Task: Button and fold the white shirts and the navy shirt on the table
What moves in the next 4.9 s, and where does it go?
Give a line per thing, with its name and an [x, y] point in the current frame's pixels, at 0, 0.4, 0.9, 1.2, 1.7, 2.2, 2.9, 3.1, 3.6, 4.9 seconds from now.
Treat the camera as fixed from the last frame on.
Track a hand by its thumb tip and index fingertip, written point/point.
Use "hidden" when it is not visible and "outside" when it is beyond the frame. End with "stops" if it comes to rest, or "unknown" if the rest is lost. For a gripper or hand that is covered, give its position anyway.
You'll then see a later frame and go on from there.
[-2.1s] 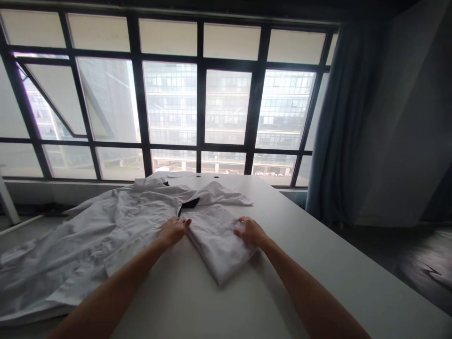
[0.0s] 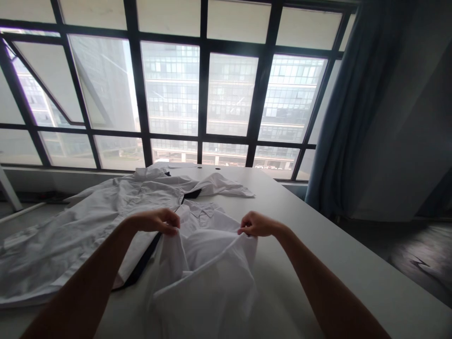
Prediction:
white button-up shirt: [210, 273] [212, 276] [229, 265] [226, 259] [224, 264] [225, 265] [223, 265] [224, 264] [227, 269] [223, 267]
left hand: [179, 234]/[176, 236] [188, 255]/[196, 254] [182, 249]/[177, 246] [139, 182]/[140, 188] [209, 231]/[212, 225] [218, 241]/[216, 242] [215, 231]/[215, 235] [215, 229]/[214, 235] [220, 252]/[217, 258] [214, 230]/[216, 233]
right hand: [238, 236]/[242, 238] [211, 259]/[204, 241] [270, 191]/[271, 196] [293, 207]/[296, 207] [227, 222]/[230, 224] [226, 230]/[227, 231] [220, 230]/[220, 235] [225, 230]/[225, 235] [218, 223]/[221, 223] [219, 226]/[220, 229]

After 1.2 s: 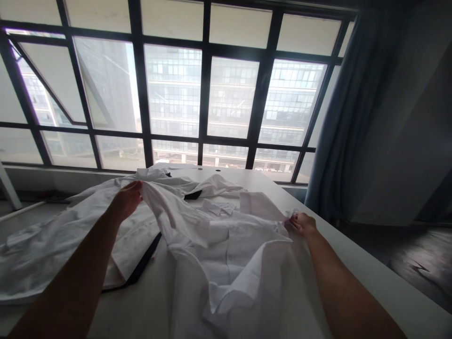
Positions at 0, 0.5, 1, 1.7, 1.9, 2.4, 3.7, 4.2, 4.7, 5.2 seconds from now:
white button-up shirt: [226, 259] [224, 264] [225, 265] [223, 266] [224, 265] [227, 269] [223, 267] stops
left hand: [142, 182]/[142, 188] [209, 232]/[212, 226] [218, 241]/[217, 242] [216, 232]/[216, 236] [216, 230]/[214, 235] [220, 252]/[218, 259] [215, 231]/[216, 234] [216, 240]/[213, 244] [219, 226]/[209, 238] [199, 219]/[192, 221]
right hand: [293, 209]/[295, 209] [227, 223]/[230, 225] [227, 231]/[227, 232] [221, 231]/[220, 235] [225, 231]/[226, 236] [218, 224]/[221, 224] [220, 227]/[221, 230] [231, 231]/[232, 234] [221, 218]/[222, 225] [219, 227]/[222, 231]

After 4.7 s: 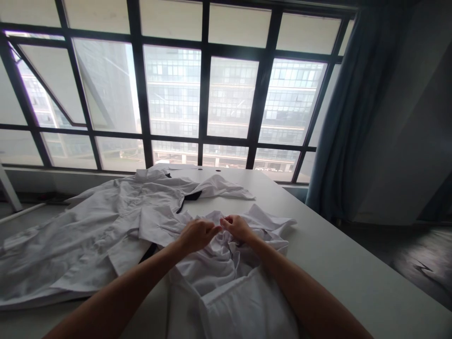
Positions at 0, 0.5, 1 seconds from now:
left hand: [219, 228]/[209, 240] [199, 220]/[191, 222] [203, 228]/[206, 231]
right hand: [221, 219]/[222, 226] [219, 228]/[222, 232] [226, 209]/[226, 218]

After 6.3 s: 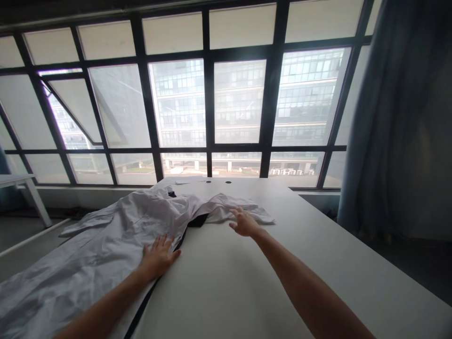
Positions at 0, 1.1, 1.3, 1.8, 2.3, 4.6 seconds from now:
white button-up shirt: [117, 252] [106, 265] [106, 265] [106, 265] [106, 265] [197, 300]
left hand: [177, 249]/[173, 237] [217, 266]/[218, 252] [216, 267]/[217, 254] [216, 267]/[217, 254] [216, 267]/[218, 254] [186, 263]/[177, 262]
right hand: [231, 222]/[230, 208] [243, 260]/[238, 262] [242, 261]/[238, 261] [242, 266]/[238, 262] [243, 268]/[238, 261] [302, 261]/[297, 258]

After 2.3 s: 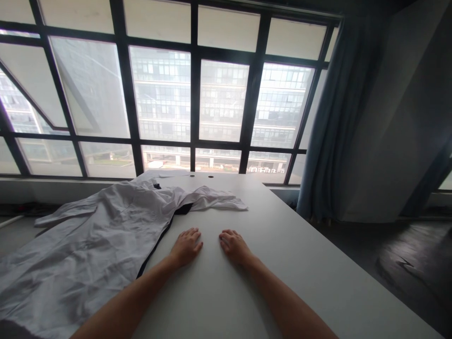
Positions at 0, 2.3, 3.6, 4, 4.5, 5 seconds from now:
white button-up shirt: [99, 250] [185, 269] [198, 235] [196, 243] [202, 245] [201, 231]
left hand: [201, 244]/[202, 235] [176, 241]/[168, 242] [188, 254]/[186, 241] [175, 244]/[179, 248] [202, 288]/[211, 266] [160, 228]/[159, 229]
right hand: [222, 243]/[218, 239] [264, 235]/[261, 234] [241, 261]/[256, 264] [251, 218]/[251, 215] [243, 239]/[238, 221] [265, 219]/[259, 213]

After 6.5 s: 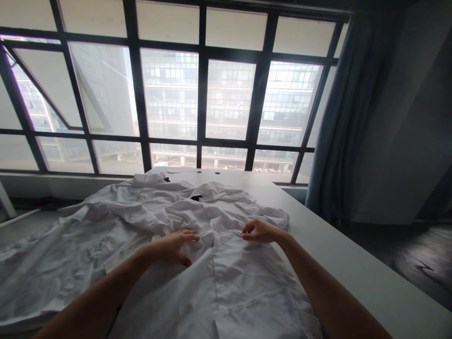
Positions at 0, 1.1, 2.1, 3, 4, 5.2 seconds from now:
left hand: [188, 266]/[200, 239] [212, 236]/[212, 238] [213, 227]/[211, 232] [215, 227]/[214, 233] [217, 227]/[214, 235] [218, 224]/[214, 231]

